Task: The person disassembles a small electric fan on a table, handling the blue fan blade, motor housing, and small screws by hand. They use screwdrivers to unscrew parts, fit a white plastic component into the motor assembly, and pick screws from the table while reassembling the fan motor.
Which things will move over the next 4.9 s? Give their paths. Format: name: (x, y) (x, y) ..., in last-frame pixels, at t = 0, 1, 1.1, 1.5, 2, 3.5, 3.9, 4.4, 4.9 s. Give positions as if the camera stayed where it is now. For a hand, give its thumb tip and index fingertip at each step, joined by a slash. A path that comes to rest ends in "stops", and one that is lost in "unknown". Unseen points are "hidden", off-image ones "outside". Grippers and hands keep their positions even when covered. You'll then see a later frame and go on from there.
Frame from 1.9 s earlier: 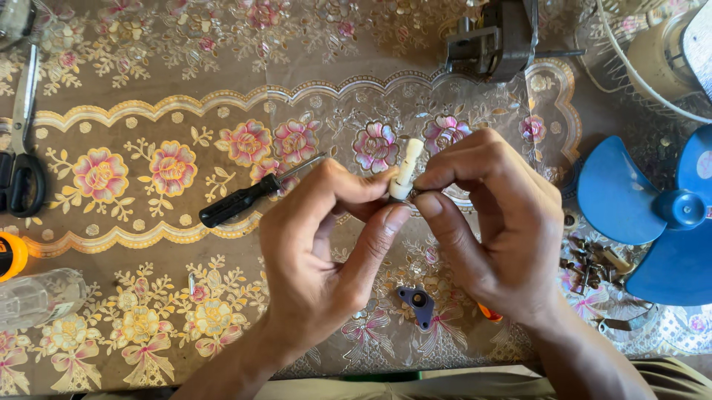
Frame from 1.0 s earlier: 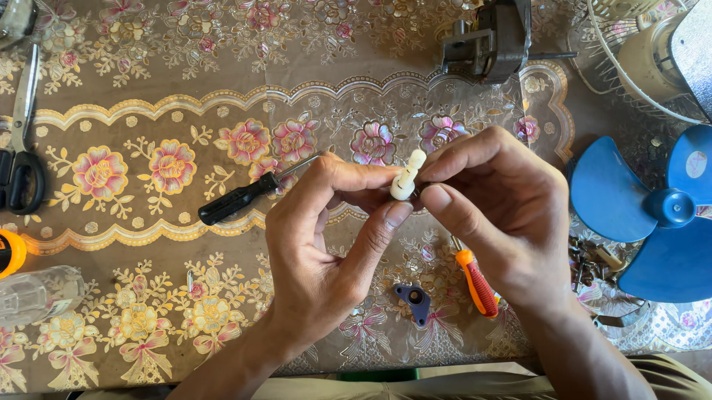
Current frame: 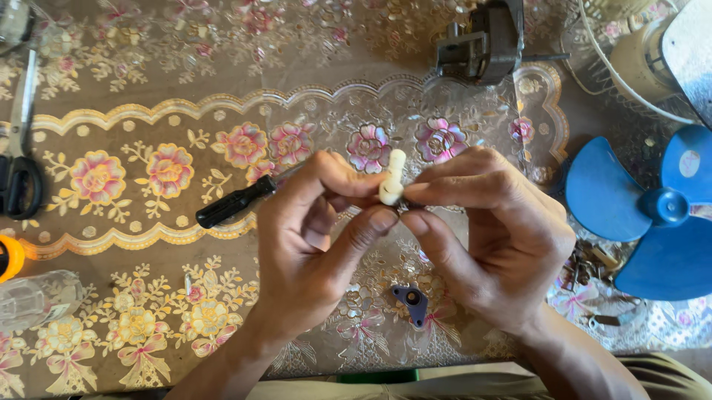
white plastic shaft with metal sleeve: (392, 187) (398, 194) (392, 188) (396, 187) (399, 184) (422, 222) (413, 196) (403, 196) (399, 199)
left hand: (393, 217)/(376, 203) (397, 218)/(372, 210) (394, 220)/(370, 206) (393, 220)/(379, 198) (392, 212)/(391, 184) (405, 230)/(407, 209) (405, 224)/(395, 204) (391, 216)/(381, 209) (386, 209)/(381, 206)
right hand: (414, 209)/(428, 188) (417, 212)/(427, 194) (413, 212)/(428, 193) (418, 194)/(435, 189) (444, 178)/(451, 170) (418, 252)/(454, 202) (415, 242)/(433, 204) (422, 217)/(419, 202) (419, 213)/(420, 202)

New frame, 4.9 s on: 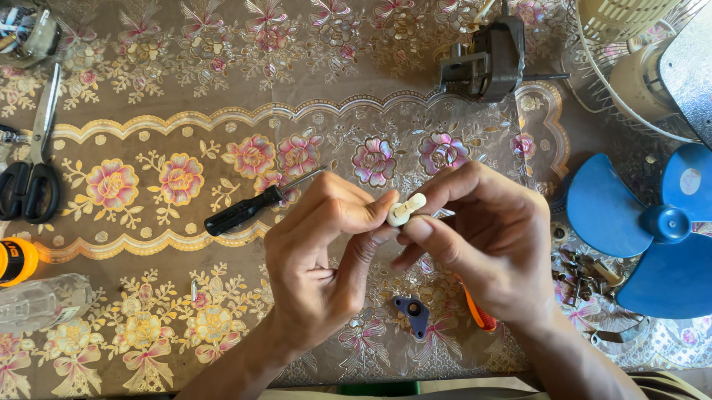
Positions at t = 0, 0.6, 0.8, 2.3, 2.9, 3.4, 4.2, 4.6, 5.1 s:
white plastic shaft with metal sleeve: (402, 212) (377, 176) (372, 171) (350, 160) (368, 176) (361, 171) (371, 180) (397, 198) (406, 200)
left hand: (388, 222)/(384, 219) (362, 203)/(370, 178) (356, 189)/(374, 163) (345, 164)/(359, 157) (369, 178)/(378, 169) (362, 174)/(372, 164) (366, 197)/(374, 175) (386, 215)/(390, 197) (394, 218)/(393, 210)
right hand: (420, 226)/(422, 215) (409, 168)/(412, 165) (407, 172)/(412, 172) (703, 130)/(705, 167) (517, 276)/(539, 279) (524, 284)/(538, 273) (460, 221)/(472, 216) (430, 195)/(445, 193) (420, 207)/(431, 204)

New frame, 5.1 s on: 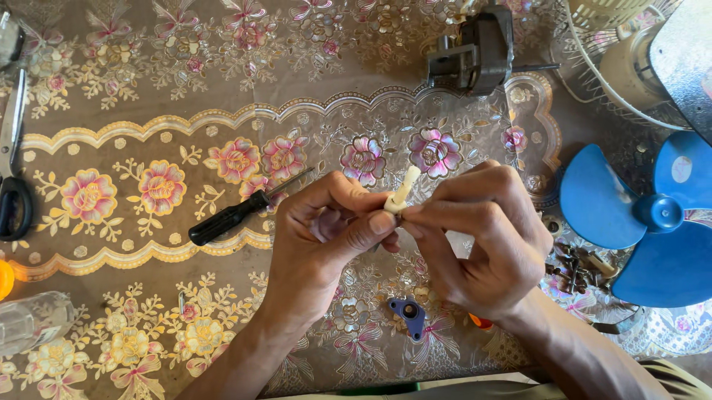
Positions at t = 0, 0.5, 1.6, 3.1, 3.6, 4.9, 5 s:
white plastic shaft with metal sleeve: (397, 201) (398, 203) (425, 176) (483, 174) (468, 176) hidden hidden
small cream plastic gear: (551, 231) (551, 231) (551, 231) hidden hidden (543, 230) (505, 216)
cream plastic gearbox cover: (526, 236) (526, 236) (526, 236) (387, 177) (386, 170) (402, 195) (402, 195)
left hand: (385, 220)/(384, 212) (383, 213)/(384, 211) (363, 184)/(353, 159) (402, 203)/(396, 145) (401, 195)/(388, 141) (516, 249)/(522, 219) (491, 233)/(497, 194)
right hand: (412, 207)/(422, 205) (410, 215)/(426, 197) (432, 182)/(452, 159) (481, 177)/(522, 152) (476, 174)/(515, 153) outside outside

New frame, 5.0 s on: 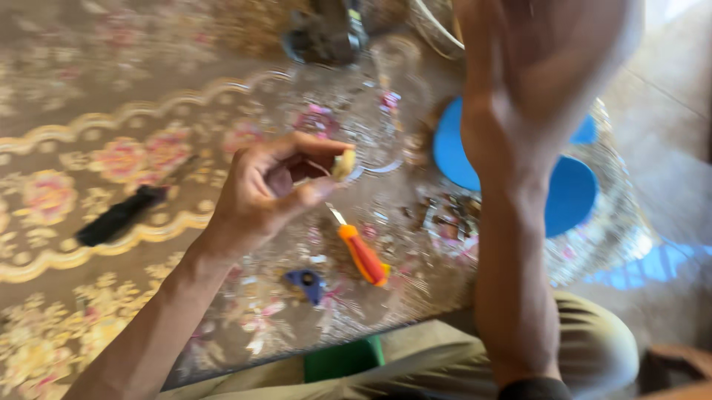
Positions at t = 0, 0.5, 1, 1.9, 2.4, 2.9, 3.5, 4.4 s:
white plastic shaft with metal sleeve: hidden (247, 164) (259, 151) (244, 174) (238, 187) (236, 198) (249, 178) (254, 177)
small cream plastic gear: (344, 164) (126, 135) (166, 145) (117, 156) (101, 166) (118, 180) (133, 168) (160, 166)
left hand: (336, 184)/(348, 148) (212, 168)/(238, 128) (237, 178)/(263, 139) (233, 191)/(263, 159) (223, 198)/(257, 176) (240, 221)/(262, 195) (239, 201)/(264, 163) (257, 206)/(251, 158)
right hand: (521, 22)/(558, 6) (261, 155)/(268, 141) (266, 157)/(269, 124) (253, 174)/(252, 160) (249, 187)/(251, 179) (244, 201)/(242, 197) (243, 177)/(230, 153) (268, 168)/(294, 168)

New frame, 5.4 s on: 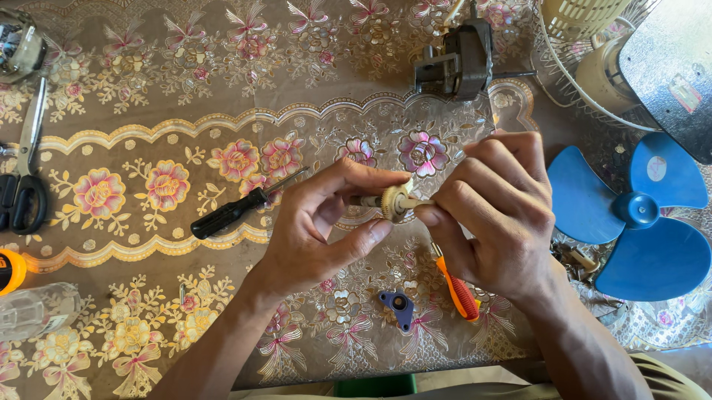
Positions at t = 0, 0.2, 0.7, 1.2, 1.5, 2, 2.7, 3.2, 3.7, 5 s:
white plastic shaft with metal sleeve: (400, 203) (402, 204) (398, 197) (403, 201) (398, 196) (396, 197) (390, 194) (383, 233) (380, 227) (339, 156)
small cream plastic gear: (394, 203) (395, 203) (392, 197) (395, 200) (392, 196) (392, 197) (389, 194) (402, 223) (399, 217) (337, 158)
left hand: (385, 229)/(395, 183) (389, 228)/(397, 182) (386, 222)/(392, 175) (387, 225)/(397, 177) (385, 219)/(393, 173) (386, 221)/(393, 174) (387, 219)/(392, 174) (397, 234)/(401, 197) (397, 230)/(396, 188) (355, 165)/(337, 137)
right hand: (406, 207)/(439, 201) (422, 206)/(445, 205) (411, 199)/(424, 191) (401, 210)/(431, 190) (410, 204)/(427, 190) (405, 207)/(429, 191) (408, 201)/(426, 185) (413, 199)/(402, 219) (411, 206)/(405, 208) (410, 128)/(440, 7)

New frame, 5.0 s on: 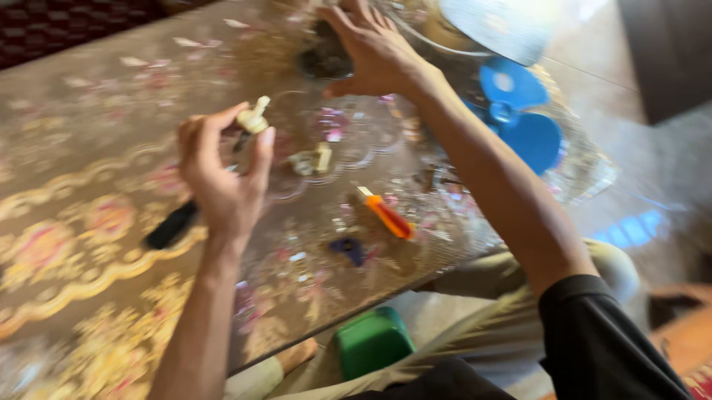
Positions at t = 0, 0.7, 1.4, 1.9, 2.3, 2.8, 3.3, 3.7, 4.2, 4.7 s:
white plastic shaft with metal sleeve: (253, 120) (160, 95) (272, 128) (284, 122) (276, 111) (266, 121) (263, 169) (262, 168) (256, 185) (303, 198)
small cream plastic gear: (251, 122) (159, 98) (273, 130) (283, 127) (277, 114) (267, 124) (264, 173) (264, 174) (250, 191) (312, 193)
dark metal fan motor: (328, 53) (266, 122) (292, 139) (279, 202) stops
white plastic fan stand with base: hidden hidden hidden outside outside outside (149, 33) (191, 54) (210, 88) (210, 88)
left hand: (269, 125)/(245, 104) (179, 88)/(141, 70) (274, 127)/(281, 128) (297, 128)/(289, 114) (296, 101)/(280, 96) (278, 116)/(271, 121) (279, 173)/(264, 175) (270, 180)/(256, 173) (273, 205)/(237, 181) (299, 233)/(246, 175)
right hand: (312, 97)/outside (275, 159)/(212, 93) (298, 174)/(268, 77) outside outside outside (255, 84)/(238, 69) (285, 113)/(271, 68) (264, 194)/(231, 155) (321, 198)/(316, 188)

